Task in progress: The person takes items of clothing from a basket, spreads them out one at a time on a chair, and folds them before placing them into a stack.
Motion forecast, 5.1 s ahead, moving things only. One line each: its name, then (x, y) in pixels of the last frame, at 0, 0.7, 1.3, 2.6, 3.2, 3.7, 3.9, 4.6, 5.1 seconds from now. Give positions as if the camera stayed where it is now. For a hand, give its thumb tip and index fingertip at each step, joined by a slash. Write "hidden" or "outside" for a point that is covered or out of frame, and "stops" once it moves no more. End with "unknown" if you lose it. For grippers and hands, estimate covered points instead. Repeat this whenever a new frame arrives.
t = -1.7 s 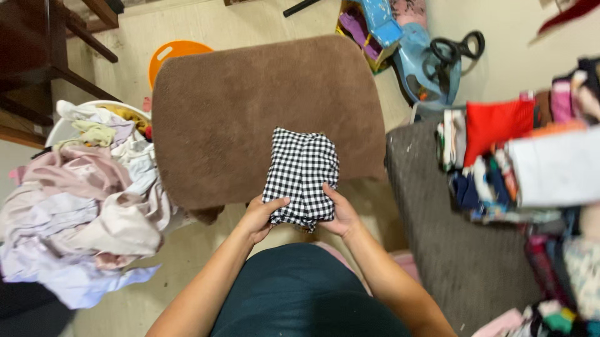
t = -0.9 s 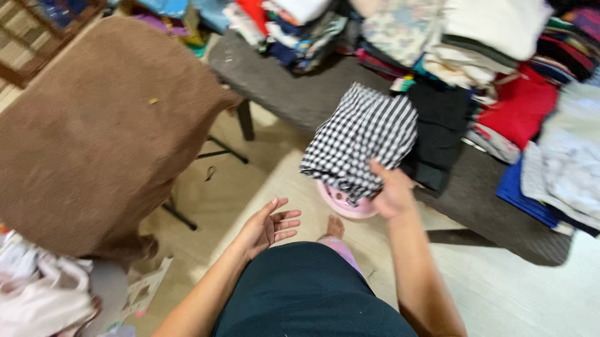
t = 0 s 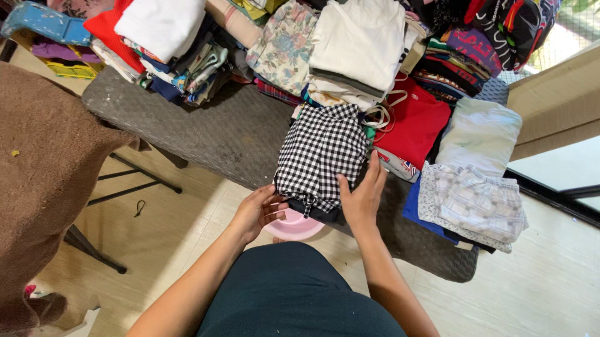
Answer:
white T-shirt with striped sleeves: outside outside outside outside outside outside outside outside (3, 224)
left hand: (272, 187)/(277, 186) (84, 318)/(97, 309) outside outside outside outside outside outside outside
right hand: (340, 178)/(374, 155) (76, 321)/(57, 308) outside outside outside outside outside outside (48, 134)/(48, 133)

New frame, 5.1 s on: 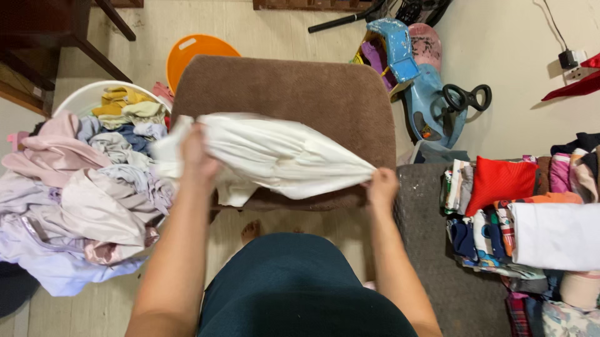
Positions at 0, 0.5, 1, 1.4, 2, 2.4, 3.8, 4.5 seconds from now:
white T-shirt with striped sleeves: (272, 157) (274, 179) (305, 124) (302, 135) (296, 180) (275, 178) (289, 124) (312, 153)
left hand: (201, 120)/(216, 117) (328, 192)/(342, 188) (289, 234)/(289, 223) (264, 148)/(277, 136) (216, 136)/(226, 129) (172, 172)/(191, 163) (217, 175)/(217, 165) (215, 120)/(207, 113)
right hand: (375, 170)/(374, 167) (286, 132)/(286, 130) (247, 100)/(245, 98) (279, 84)/(274, 80) (303, 136)/(297, 135) (403, 146)/(396, 139) (380, 168)/(388, 157) (323, 209)/(320, 212)

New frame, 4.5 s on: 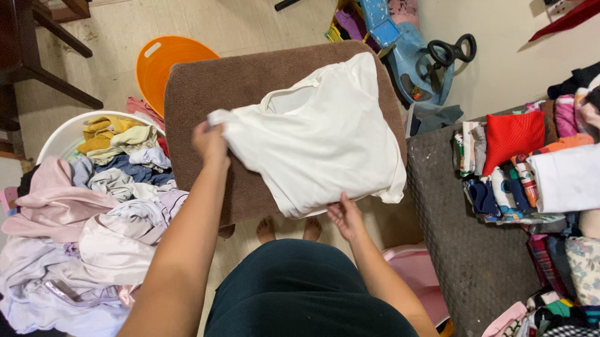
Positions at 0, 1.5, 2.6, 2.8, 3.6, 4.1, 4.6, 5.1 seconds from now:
white T-shirt with striped sleeves: (323, 140) (279, 165) (306, 141) (305, 148) (269, 133) (261, 125) (293, 146) (293, 152)
left hand: (222, 125)/(211, 119) (171, 151)/(179, 154) (183, 91)/(175, 84) (165, 114)/(162, 112) (185, 145)/(163, 147) (225, 213)/(227, 226) (224, 237)/(222, 242) (208, 147)/(193, 148)
right hand: (344, 194)/(339, 197) (400, 143)/(405, 141) (424, 95)/(437, 67) (432, 104)/(447, 73) (359, 98)/(369, 98) (353, 159)/(359, 156) (405, 184)/(400, 174) (361, 134)/(379, 128)

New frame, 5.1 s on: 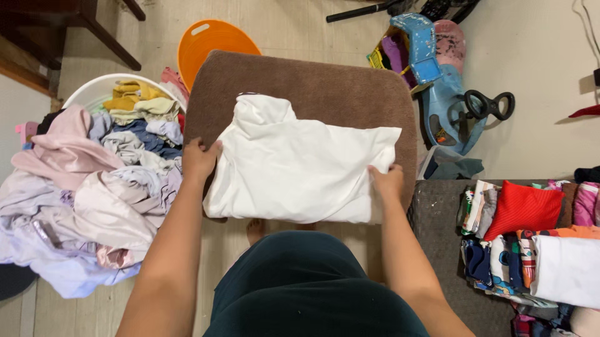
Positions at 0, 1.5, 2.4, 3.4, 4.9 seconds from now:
white T-shirt with striped sleeves: (300, 168) (296, 101) (298, 164) (307, 159) (298, 159)
left hand: (218, 144)/(204, 141) (186, 123)/(183, 125) (205, 185)/(202, 176) (242, 177)/(243, 171) (198, 177)/(202, 174)
right hand: (371, 169)/(391, 167) (410, 145)/(421, 120) (377, 196)/(389, 181) (248, 158)/(234, 133) (271, 187)/(266, 183)

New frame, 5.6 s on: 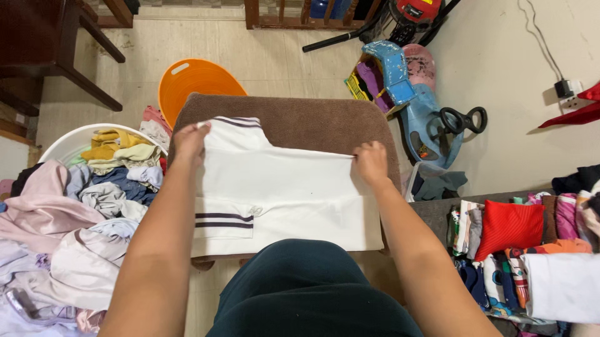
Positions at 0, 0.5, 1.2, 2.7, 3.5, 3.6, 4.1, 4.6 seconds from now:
white T-shirt with striped sleeves: (286, 197) (282, 222) (274, 230) (310, 219) (343, 213) (345, 214) (344, 212) (349, 225)
left hand: (210, 126)/(208, 127) (196, 221)/(193, 215) (208, 217)/(206, 204) (280, 218)/(278, 199) (312, 200)/(296, 175) (301, 189)/(292, 174) (300, 188)/(289, 187) (313, 240)/(314, 240)
right hand: (356, 159)/(354, 153) (367, 230)/(366, 225) (202, 220)/(210, 206) (287, 215)/(282, 210) (390, 234)/(382, 237) (398, 214)/(400, 209) (391, 185)/(395, 180) (353, 242)/(333, 235)

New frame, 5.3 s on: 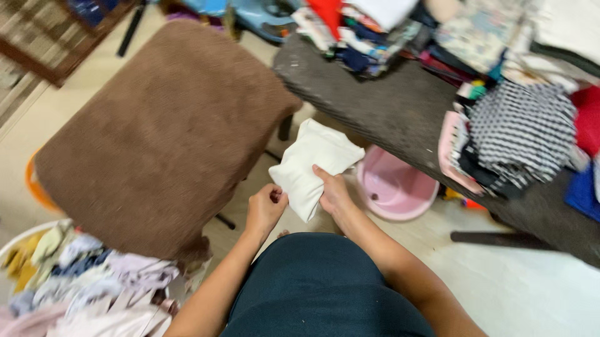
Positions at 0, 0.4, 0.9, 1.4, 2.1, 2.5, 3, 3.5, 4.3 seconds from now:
white T-shirt with striped sleeves: (314, 166) (474, 142) (538, 138) (585, 122) hidden hidden hidden hidden hidden
small lilac garment: (145, 273) (145, 273) (145, 273) (145, 273) (145, 273) (145, 273) (139, 286) (97, 274) hidden
left hand: (285, 194)/(281, 192) (362, 188)/(359, 188) (377, 196)/(374, 193) (360, 166)/(365, 166) (251, 281)/(241, 277) (179, 267)/(172, 263) (143, 284)/(130, 277) (104, 274)/(95, 269) outside
right hand: (314, 168)/(311, 160) (476, 155)/(473, 138) (555, 142)/(542, 134) (531, 127)/(565, 100) (256, 251)/(237, 239) (200, 258)/(180, 254) (133, 245)/(119, 245) (124, 264)/(115, 260) (82, 283)/(75, 283)

